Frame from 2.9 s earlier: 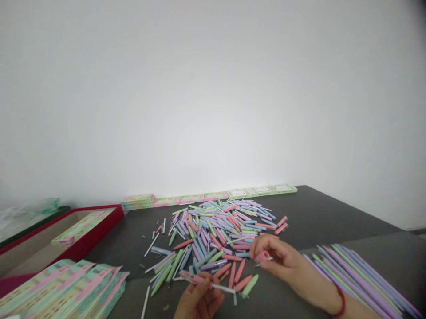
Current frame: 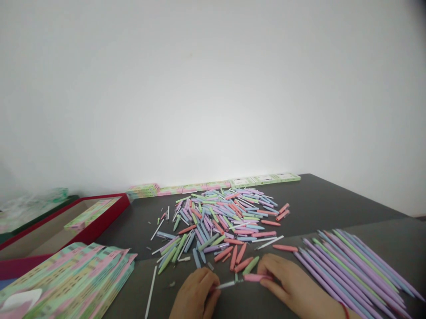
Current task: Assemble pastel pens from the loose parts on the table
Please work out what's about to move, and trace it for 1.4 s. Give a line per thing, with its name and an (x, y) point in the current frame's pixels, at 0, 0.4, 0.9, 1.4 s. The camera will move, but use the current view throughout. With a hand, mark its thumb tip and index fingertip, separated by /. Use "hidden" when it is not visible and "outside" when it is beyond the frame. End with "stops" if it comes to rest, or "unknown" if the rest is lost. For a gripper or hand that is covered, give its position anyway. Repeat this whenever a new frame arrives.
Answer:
pink pen barrel: (213, 289) (213, 291) (213, 289) (230, 301)
pink tapered pen tip section: (256, 278) (256, 281) (258, 278) (249, 298)
left hand: (214, 291)/(218, 296) (214, 296)/(219, 292) (214, 291)/(218, 293) (227, 310)/(232, 304)
right hand: (262, 279)/(265, 285) (263, 283)/(262, 287) (265, 280)/(262, 284) (250, 301)/(250, 305)

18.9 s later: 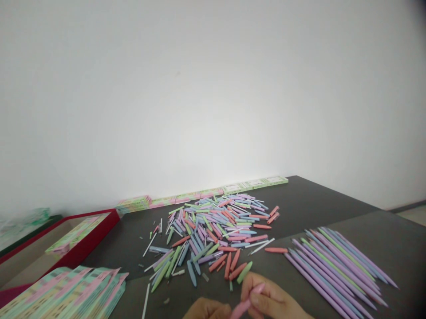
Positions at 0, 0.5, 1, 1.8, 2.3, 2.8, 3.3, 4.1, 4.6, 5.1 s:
pink pen barrel: (237, 313) (232, 311) (224, 312) (222, 300) (212, 282) (213, 281) (198, 280) (200, 283) (184, 267) (211, 305)
pink tapered pen tip section: (255, 293) (257, 291) (256, 291) (252, 281) (257, 265) (249, 279) (257, 272) (263, 277) (254, 286) (247, 289)
white pen refill: hidden hidden hidden (238, 291) (236, 274) (236, 279) (237, 275) (200, 307) stops
right hand: (253, 299)/(243, 308) (254, 292)/(245, 299) (254, 298)/(245, 303) (253, 277)/(248, 285) (257, 260)/(258, 269) (249, 266)/(238, 276) (251, 263)/(245, 274) (245, 276)/(241, 289) (240, 285)/(244, 296) (239, 293)/(239, 301)

